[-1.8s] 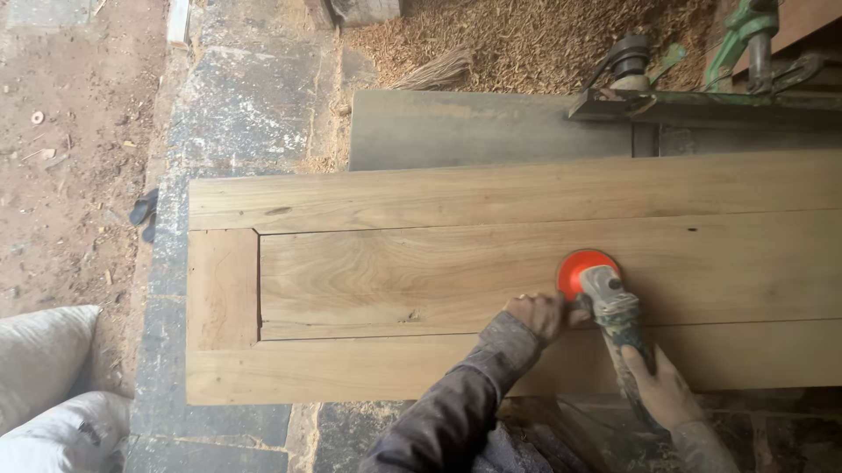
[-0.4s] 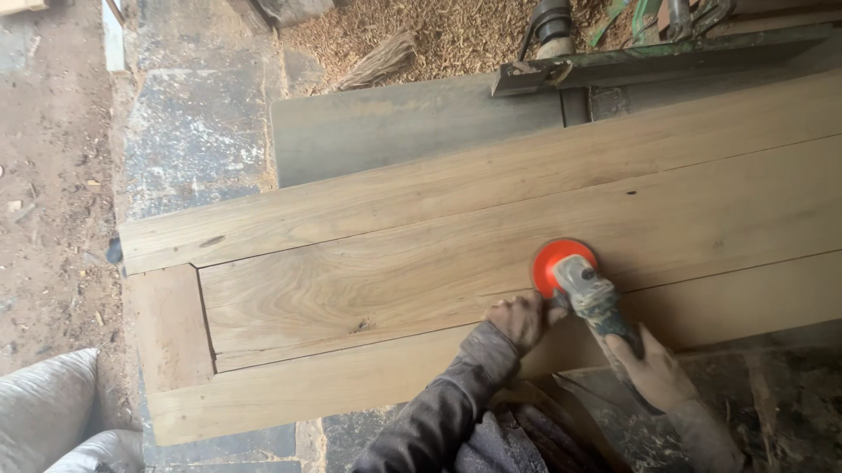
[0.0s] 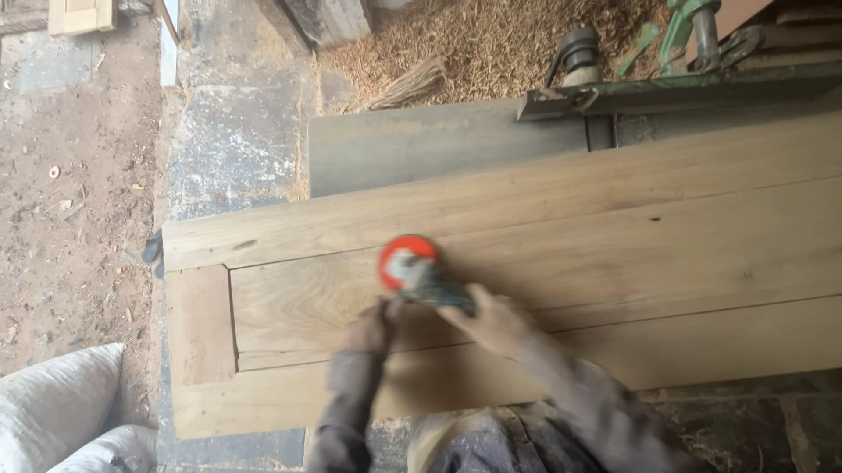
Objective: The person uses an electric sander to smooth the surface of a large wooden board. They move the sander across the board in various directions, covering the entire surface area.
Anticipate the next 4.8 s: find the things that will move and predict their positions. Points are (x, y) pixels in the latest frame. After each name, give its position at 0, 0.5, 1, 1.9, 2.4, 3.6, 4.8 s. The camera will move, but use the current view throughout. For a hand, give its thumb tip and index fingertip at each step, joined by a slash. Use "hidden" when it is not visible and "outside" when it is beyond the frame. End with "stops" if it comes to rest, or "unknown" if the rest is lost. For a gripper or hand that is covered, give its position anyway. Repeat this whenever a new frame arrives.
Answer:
electric sander with orange disc: (424, 280) (497, 248) (605, 229) (696, 222) (531, 232) (479, 296) (169, 376)
left hand: (395, 301)/(385, 305) (472, 271)/(454, 275) (582, 246)/(557, 248) (652, 233)/(635, 226) (505, 256)/(485, 261) (458, 322)/(437, 328) (162, 413)/(184, 429)
right hand: (449, 312)/(470, 299) (524, 279)/(542, 266) (637, 271)/(652, 271) (724, 264)/(726, 270) (563, 264)/(579, 254) (513, 334)/(525, 313) (200, 372)/(210, 349)

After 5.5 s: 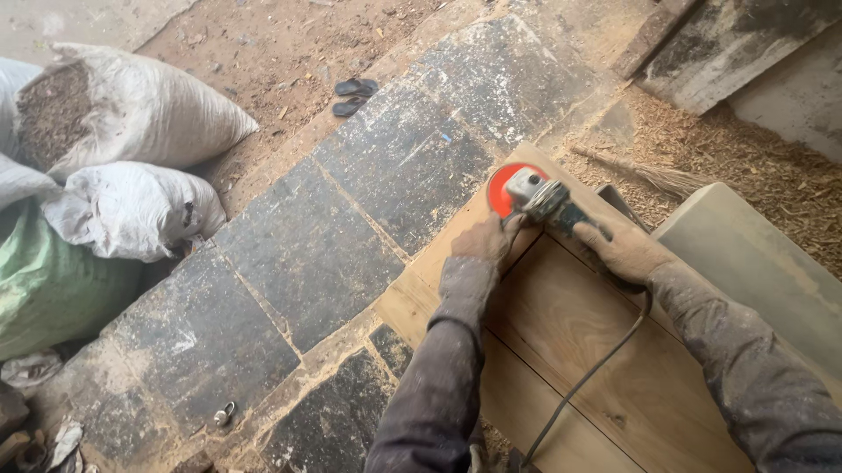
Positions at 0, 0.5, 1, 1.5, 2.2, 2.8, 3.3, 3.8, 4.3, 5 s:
electric sander with orange disc: (543, 201) (444, 265) (518, 206) (508, 237) (484, 262) (544, 243) (559, 401) outside outside (556, 212)
left hand: (524, 216)/(498, 233) (422, 292)/(412, 313) (498, 227)/(475, 240) (482, 265)/(467, 281) (468, 291)/(451, 301) (519, 263)/(491, 267) (517, 408)/(489, 391) outside (436, 434)/(450, 424) (545, 171)/(544, 162)
right hand: (579, 230)/(585, 223) (483, 288)/(485, 271) (557, 230)/(559, 221) (553, 266)/(557, 251) (527, 285)/(525, 264) (575, 289)/(587, 271) outside/(595, 439) outside (402, 409)/(428, 434) (512, 210)/(525, 235)

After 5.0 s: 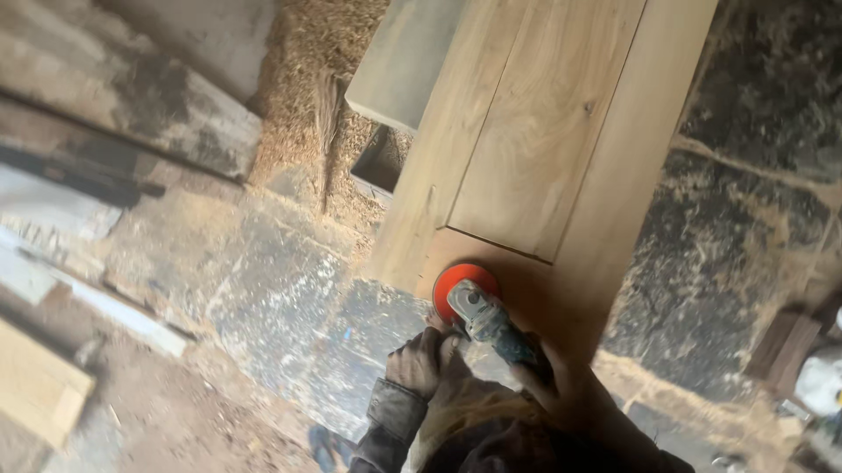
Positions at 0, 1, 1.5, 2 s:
electric sander with orange disc: (483, 317) (533, 255) (632, 251) (670, 266)
left hand: (451, 342)/(439, 340) (500, 271)/(486, 267) (598, 267)/(571, 262) (623, 275)/(626, 257)
right hand: (514, 373)/(523, 339) (559, 304)/(569, 286) (661, 308)/(660, 295) (688, 320)/(679, 312)

